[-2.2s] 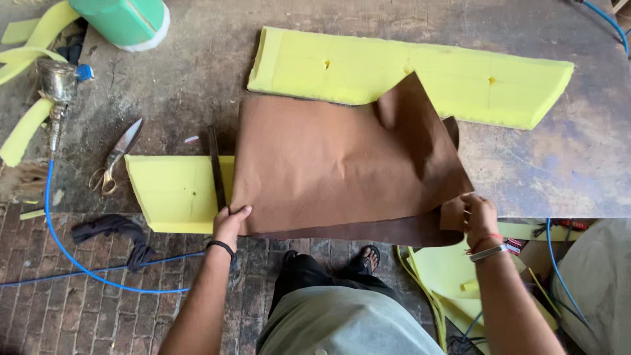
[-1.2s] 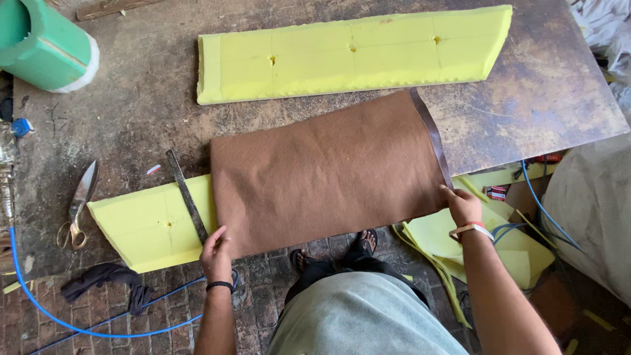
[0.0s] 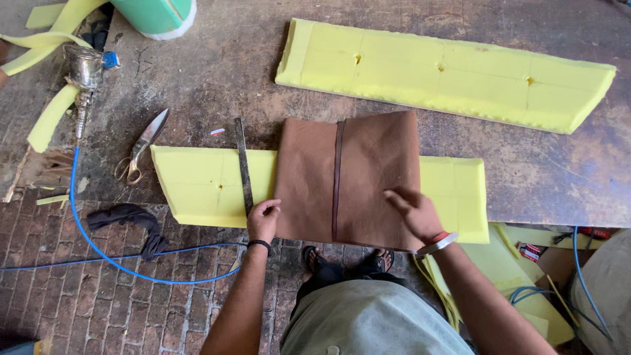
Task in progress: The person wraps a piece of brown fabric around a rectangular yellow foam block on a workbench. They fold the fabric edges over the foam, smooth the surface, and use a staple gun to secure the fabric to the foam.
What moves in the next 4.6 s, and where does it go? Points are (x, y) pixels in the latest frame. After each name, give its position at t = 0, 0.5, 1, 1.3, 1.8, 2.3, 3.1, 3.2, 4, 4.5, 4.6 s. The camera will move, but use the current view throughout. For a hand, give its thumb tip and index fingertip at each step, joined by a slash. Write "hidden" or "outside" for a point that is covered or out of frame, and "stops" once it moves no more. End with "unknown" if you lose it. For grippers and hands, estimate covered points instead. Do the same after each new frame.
brown leather-like fabric sheet: (347, 180) (356, 178) (419, 186) (418, 184) (399, 188) (406, 190) (399, 192) (400, 190) (387, 205) (405, 190) (399, 189)
left hand: (277, 207)/(276, 200) (294, 191)/(289, 191) (341, 206)/(335, 200) (333, 207)/(330, 203) (322, 212)/(316, 204) (328, 215)/(321, 208) (319, 234)/(310, 233) (317, 236)/(310, 238) (302, 231)/(295, 231) (322, 233)/(321, 229) (319, 232)/(318, 225)
right hand: (389, 196)/(388, 191) (414, 196)/(421, 191) (490, 211)/(501, 199) (497, 208)/(506, 199) (468, 211)/(477, 199) (478, 221)/(502, 206) (341, 145)/(338, 133) (345, 139)/(340, 118) (459, 238)/(470, 243) (361, 213)/(351, 206) (338, 212)/(325, 197)

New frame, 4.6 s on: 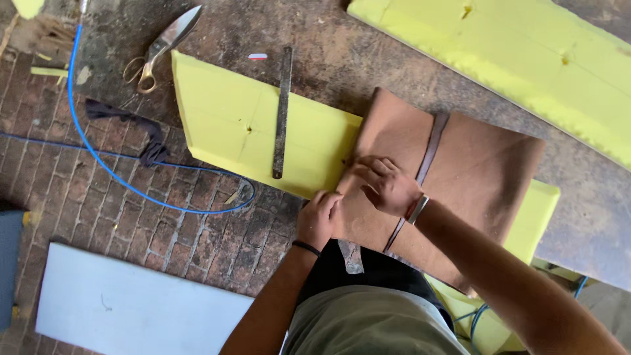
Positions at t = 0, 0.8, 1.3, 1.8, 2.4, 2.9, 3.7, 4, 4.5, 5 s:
brown leather-like fabric sheet: (439, 185) (429, 186) (431, 193) (433, 187) (426, 185) (424, 169) (426, 158) (429, 168) (424, 171) (424, 183)
left hand: (338, 202)/(339, 195) (333, 205)/(335, 201) (383, 166)/(367, 141) (383, 175)/(366, 157) (363, 184)/(350, 158) (363, 200)/(344, 178) (328, 190)/(330, 185) (325, 199)/(328, 187) (322, 203)/(325, 194) (329, 171)/(323, 151)
right hand: (365, 189)/(356, 170) (375, 107)/(374, 105) (372, 115)/(366, 101) (366, 157)/(353, 136) (358, 150)/(346, 137) (349, 175)/(336, 164) (349, 197)/(331, 176) (350, 180)/(335, 165) (385, 101)/(376, 95) (354, 137)/(347, 124)

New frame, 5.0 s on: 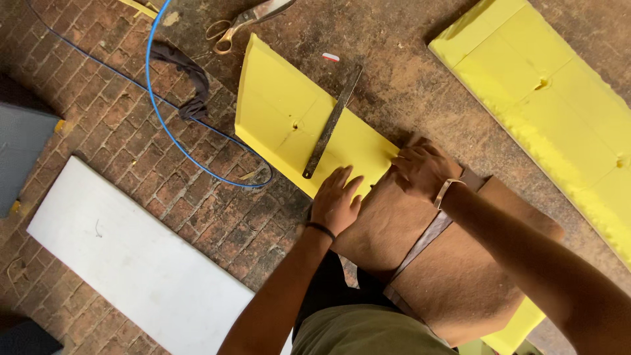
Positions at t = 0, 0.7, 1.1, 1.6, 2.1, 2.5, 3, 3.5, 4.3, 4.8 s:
brown leather-like fabric sheet: (444, 242) (436, 250) (438, 249) (451, 248) (442, 243) (429, 238) (419, 234) (441, 269) (376, 197) (378, 213)
steel ruler: (333, 121) (333, 121) (333, 121) (333, 121) (338, 137) (339, 140) (401, 112) (466, 99) stops
left hand: (356, 195)/(358, 175) (355, 185)/(367, 163) (356, 187)/(369, 164) (361, 189)/(373, 163) (319, 153)/(315, 140) (333, 147)/(315, 124) (381, 122)/(372, 102) (409, 250)/(403, 236) (192, 19)/(192, 4) (223, 75)/(218, 69)
right hand: (392, 173)/(389, 158) (405, 172)/(400, 167) (384, 184)/(392, 178) (335, 258)/(339, 253) (404, 253)/(437, 248) (401, 252)/(422, 246) (410, 243)/(419, 235) (543, 349)/outside (377, 214)/(397, 192) (351, 205)/(392, 198)

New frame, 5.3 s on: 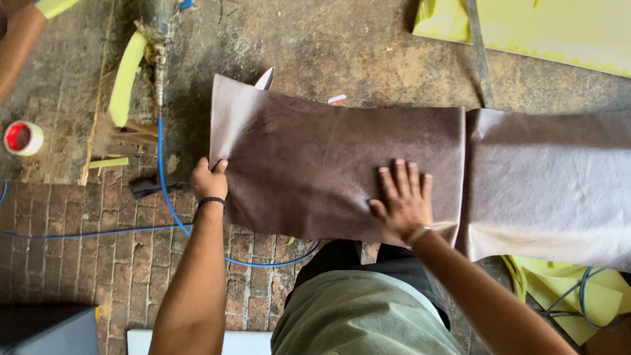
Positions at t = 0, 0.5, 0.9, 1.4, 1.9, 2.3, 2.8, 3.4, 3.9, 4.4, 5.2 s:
brown leather-like fabric sheet: (439, 177) (437, 182) (459, 181) (491, 179) (491, 169) (457, 173) (444, 157) (438, 165) (433, 162) (437, 166) (439, 166)
left hand: (227, 159)/(215, 161) (215, 168)/(207, 166) (293, 151)/(289, 138) (450, 212)/(450, 192) (381, 242)/(379, 211) (352, 227)/(354, 217) (358, 229)/(360, 223) (351, 228)/(352, 219) (347, 235)/(346, 228) (350, 235)/(352, 233) (392, 153)/(369, 131)
right hand: (373, 201)/(385, 168) (311, 223)/(304, 195) (418, 186)/(446, 157) (459, 163)/(465, 153) (480, 129)/(488, 103) (378, 89)/(365, 75) (374, 80)/(353, 63) (366, 89)/(350, 67) (359, 87)/(346, 64) (361, 85)/(353, 68) (354, 89)/(345, 75)

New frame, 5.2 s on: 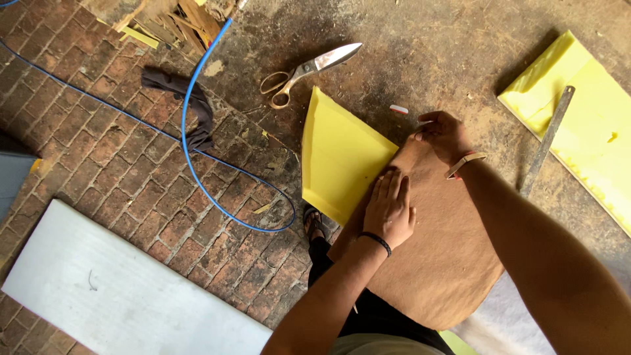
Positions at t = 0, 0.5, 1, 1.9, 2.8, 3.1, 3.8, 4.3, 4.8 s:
brown leather-like fabric sheet: (444, 242) (441, 241) (436, 242) (431, 237) (430, 232) (433, 237) (439, 232) (433, 230) (430, 222)
left hand: (411, 205)/(404, 174) (404, 205)/(392, 170) (396, 203)/(383, 171) (389, 208)/(381, 167) (374, 221)/(355, 190) (353, 228)/(341, 203) (329, 216)/(334, 206) (327, 218)/(333, 208) (327, 221)/(334, 214)
right hand: (414, 130)/(414, 114) (417, 145)/(415, 136) (387, 185)/(381, 160) (387, 169)/(380, 153) (365, 197)/(356, 182) (361, 211)/(347, 192) (352, 226)/(342, 199) (356, 197)/(354, 183) (369, 183)/(362, 173)

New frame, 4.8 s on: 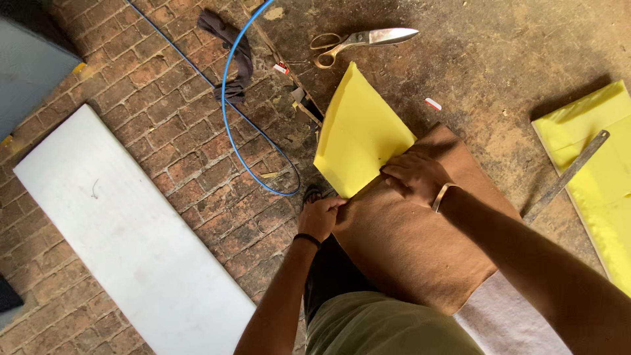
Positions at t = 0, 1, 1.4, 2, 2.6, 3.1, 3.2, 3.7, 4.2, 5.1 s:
brown leather-like fabric sheet: (434, 237) (438, 243) (434, 247) (432, 251) (429, 254) (433, 250) (428, 249) (419, 252) (447, 270) (412, 252)
left hand: (335, 207)/(343, 203) (381, 160)/(381, 129) (383, 161)/(381, 128) (381, 180)/(380, 132) (373, 176)/(381, 131) (378, 181)/(382, 133) (379, 182)/(383, 134) (386, 185)/(380, 139) (400, 288)/(413, 275) (374, 193)/(378, 193)
right hand: (387, 183)/(383, 171) (384, 198)/(378, 178) (389, 200)/(378, 180) (398, 203)/(383, 183) (387, 205)/(378, 187) (419, 169)/(416, 161) (433, 152)/(437, 135) (428, 153)/(440, 138) (484, 271)/(509, 278) (341, 198)/(363, 195)

